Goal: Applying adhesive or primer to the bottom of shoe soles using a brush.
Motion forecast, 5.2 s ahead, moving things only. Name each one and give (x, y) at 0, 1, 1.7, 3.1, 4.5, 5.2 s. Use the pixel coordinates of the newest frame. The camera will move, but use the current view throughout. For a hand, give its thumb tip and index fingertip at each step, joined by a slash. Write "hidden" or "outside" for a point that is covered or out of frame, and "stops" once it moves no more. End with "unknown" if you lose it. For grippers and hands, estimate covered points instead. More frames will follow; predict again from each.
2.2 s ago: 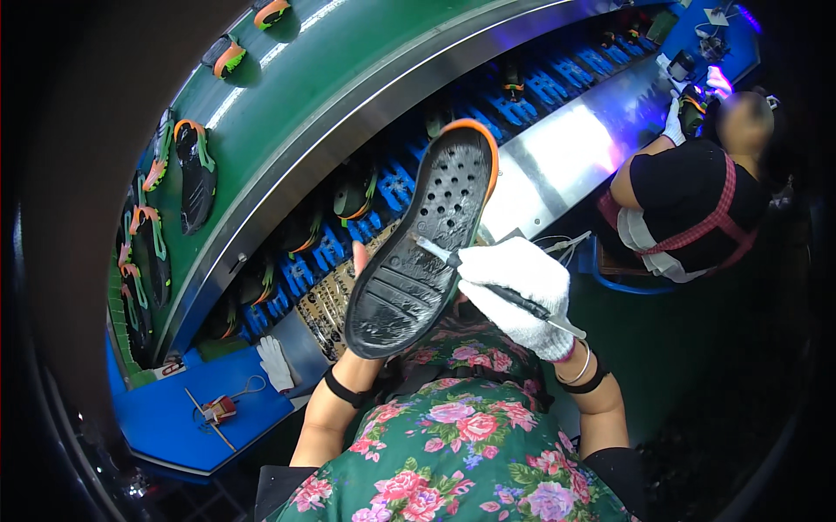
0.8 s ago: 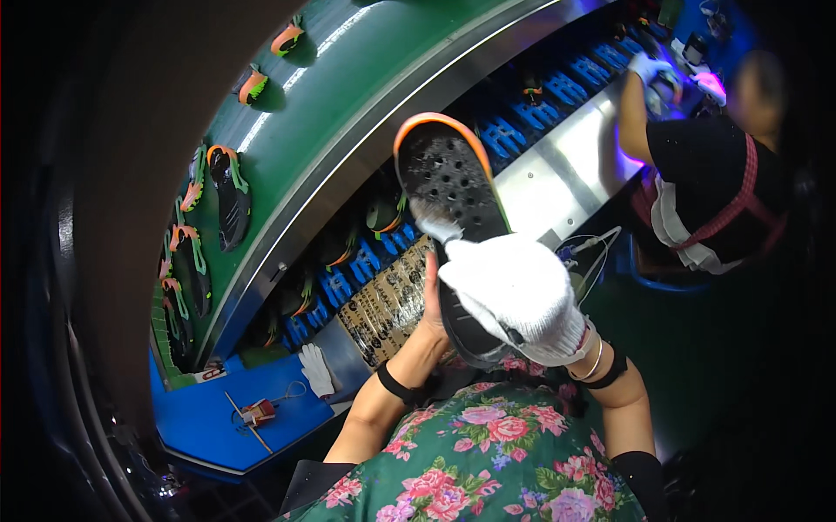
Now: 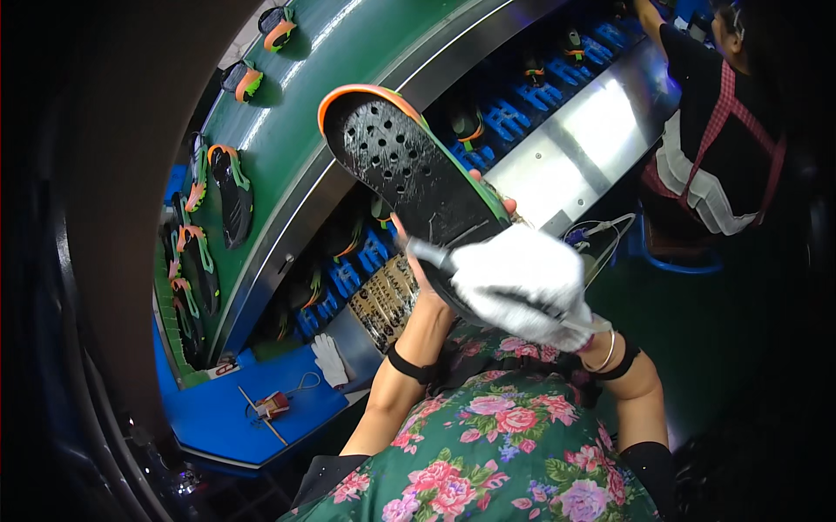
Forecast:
black-handled glue brush: (477, 274) (487, 255) (505, 253) (484, 276) (518, 209) (525, 210)
black sole with orange-green trim: (425, 198) (392, 166) (421, 158) (482, 158) (281, 171) (272, 148)
left hand: (387, 209)/(475, 172) (350, 183)/(437, 128) (360, 173)/(454, 128) (410, 151)/(457, 144) (232, 188)/(278, 127) (313, 79)/(341, 69)
right hand: (480, 283)/(468, 269) (479, 269)/(469, 252) (496, 270)/(493, 258) (494, 292)/(482, 274) (519, 217)/(511, 200) (523, 214)/(515, 199)

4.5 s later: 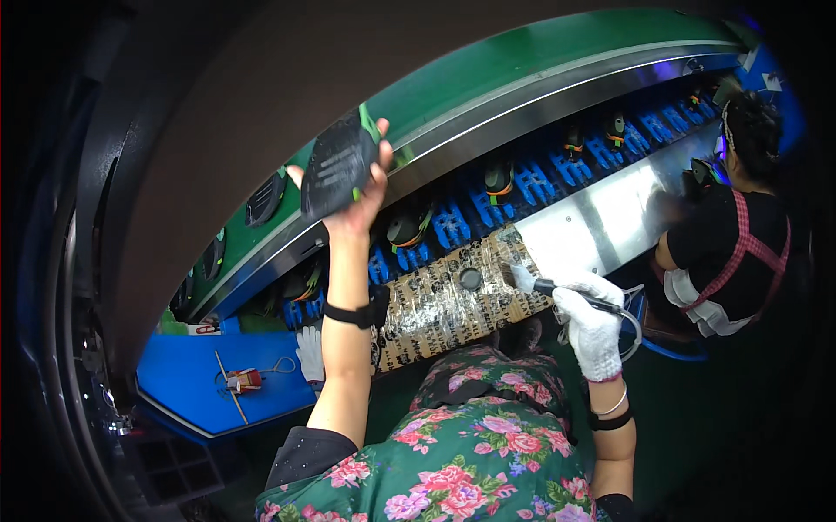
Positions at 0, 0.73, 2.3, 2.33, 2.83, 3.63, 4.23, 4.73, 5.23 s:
black-handled glue brush: (559, 291) (559, 289) (571, 235) (566, 231) (551, 223) (580, 192) (563, 231) (577, 230) (574, 236)
black sole with orange-green trim: (340, 163) (336, 127) stops
black sole with orange-green trim: hidden hidden (453, 278) (465, 280) (499, 265) (515, 244) (523, 235) stops
left hand: (292, 164)/(362, 124) (418, 93)/(441, 91) (416, 175)/(428, 180) (436, 179)/(448, 188) (444, 236)/(529, 253) (458, 214)/(520, 202) (481, 223)/(528, 215) (469, 223)/(545, 219) (472, 214)/(539, 211)
right hand: (557, 298)/(556, 282) (556, 292)/(554, 276) (573, 246)/(576, 231) (565, 246)/(566, 230) (548, 236)/(545, 216) (567, 208)/(573, 179) (558, 253)/(556, 221) (566, 255)/(565, 230) (569, 253)/(572, 237)

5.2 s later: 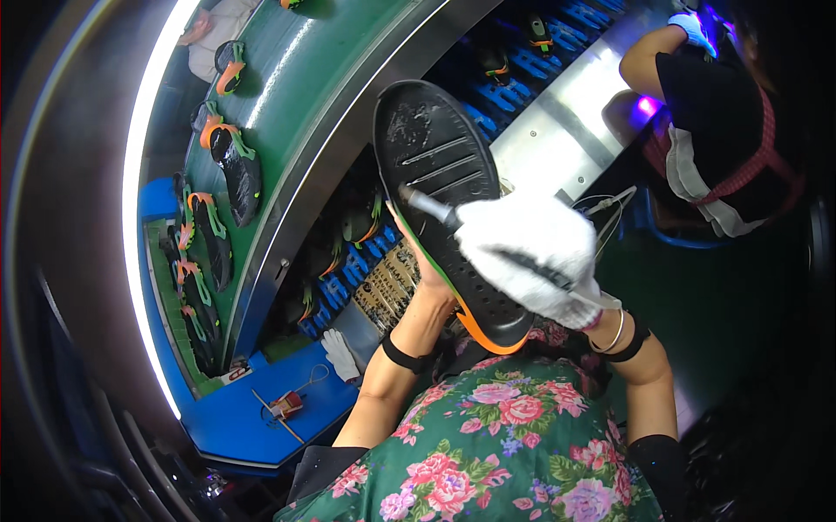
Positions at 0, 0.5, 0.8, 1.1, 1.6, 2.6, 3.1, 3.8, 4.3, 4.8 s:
black-handled glue brush: (481, 235) (500, 228) (505, 230) (506, 239) (485, 274) (500, 272) (513, 262) (518, 271) (524, 282) (521, 289)
black sole with orange-green trim: (447, 215) (467, 217) (456, 212) (447, 205) (433, 188) (408, 170) (407, 162) (406, 148) (411, 144) (425, 145)
left hand: (386, 216)/(458, 183) (402, 211)/(473, 178) (392, 212)/(463, 192) (381, 209)/(470, 191) (377, 185)/(468, 168) (358, 181)/(448, 156) (361, 170)/(444, 142) (372, 162)/(448, 136) (358, 159)/(453, 131) (345, 160)/(463, 122)
right hand: (482, 256)/(476, 241) (498, 241)/(493, 226) (509, 247)/(501, 232) (506, 249)/(502, 243) (486, 290)/(468, 279) (499, 284)/(495, 273) (511, 277)/(509, 262) (514, 285)/(512, 266) (517, 295)/(513, 278) (517, 307)/(505, 295)

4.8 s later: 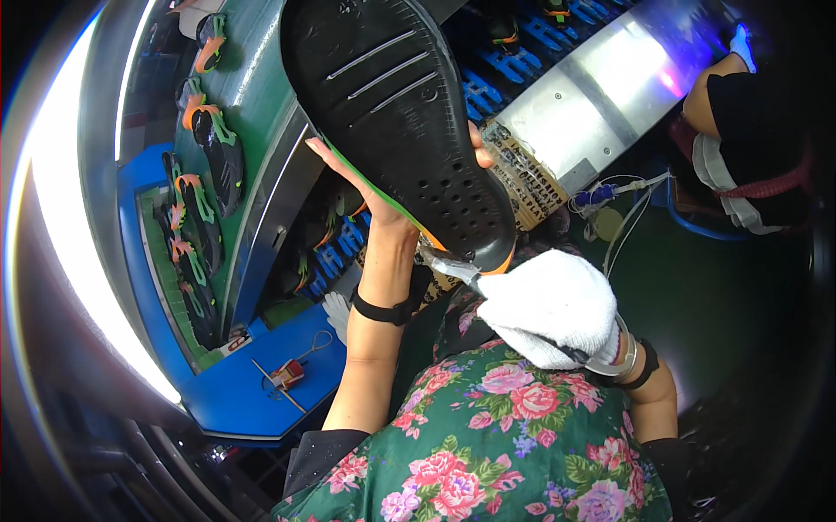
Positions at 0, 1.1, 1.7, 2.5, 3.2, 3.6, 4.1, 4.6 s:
black-handled glue brush: (503, 300) (535, 255) (533, 273) (532, 275) (532, 248) (562, 160) (560, 208) (574, 244)
black sole with orange-green trim: (396, 124) (404, 104) (451, 112) (485, 112) (529, 148) (494, 145) (485, 176) (496, 182)
left hand: (304, 147)/(442, 95) (311, 127)/(451, 79) (339, 93)/(492, 79) (376, 77)/(515, 80) (483, 69)/(527, 108) (445, 106)/(520, 121) (460, 176)/(497, 171) (441, 213)/(515, 174)
right hand: (498, 317)/(481, 310) (533, 269)/(534, 258) (527, 290)/(517, 274) (531, 289)/(528, 275) (534, 269)/(527, 259) (574, 173)/(563, 152) (541, 218)/(538, 201) (563, 254)/(563, 248)

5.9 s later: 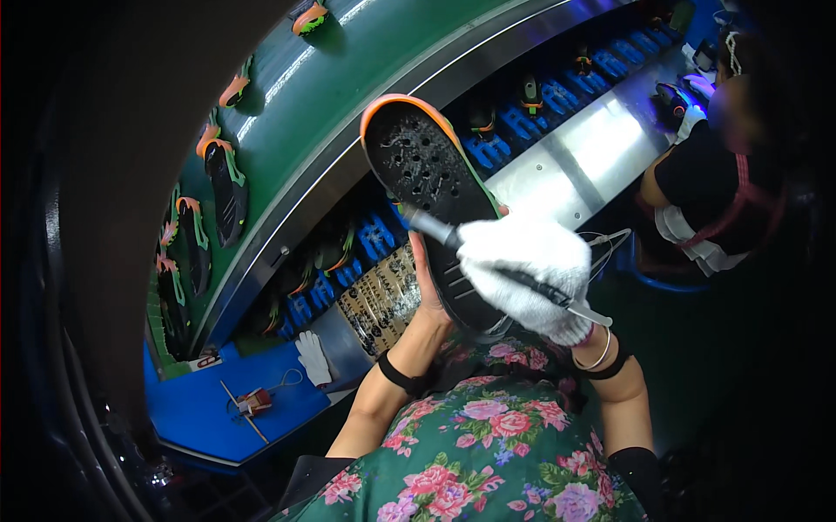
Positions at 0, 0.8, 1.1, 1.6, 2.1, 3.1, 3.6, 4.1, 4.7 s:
black-handled glue brush: (481, 253) (487, 272) (489, 274) (483, 334) (493, 293) (495, 334) (493, 285) (524, 256) (491, 321)
black sole with orange-green trim: (444, 215) (415, 196) (409, 195) (406, 197) (420, 190) (524, 195) (505, 160) (489, 181) (456, 184)
left hand: (395, 236)/(461, 218) (379, 209)/(472, 172) (376, 207)/(470, 167) (365, 208)/(456, 169) (356, 214)/(457, 168) (442, 182)/(480, 187) (412, 159)/(480, 159) (424, 173)/(484, 167) (401, 186)/(470, 170)
right hand: (476, 271)/(473, 253) (471, 302)/(457, 290) (484, 295)/(472, 282) (475, 344)/(464, 332) (490, 303)/(486, 291) (494, 357)/(472, 348) (488, 317)/(480, 303) (518, 270)/(515, 252) (483, 338)/(468, 323)

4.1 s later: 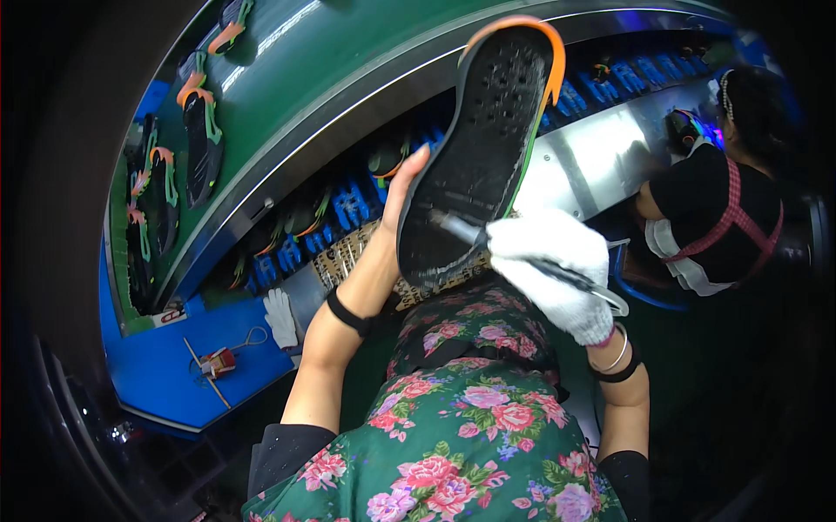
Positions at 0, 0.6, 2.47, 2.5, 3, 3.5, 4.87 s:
black-handled glue brush: (509, 248) (466, 312) (580, 233) (576, 233) (579, 208) (532, 220) (521, 208)
black sole with orange-green trim: (478, 159) (440, 157) (284, 54) stops
black sole with orange-green trim: hidden hidden hidden hidden outside (455, 260) (500, 201)
left hand: (410, 142)/(476, 144) (385, 153)/(462, 146) outside outside (332, 13)/outside (438, 167)/(456, 179) (428, 176)/(513, 169)
right hand: (500, 261)/(501, 244) (455, 328)/(441, 311) (575, 232)/(572, 218) (575, 232)/(572, 219) (578, 209)/(575, 195) (532, 229)/(522, 204) (522, 233)/(518, 199)

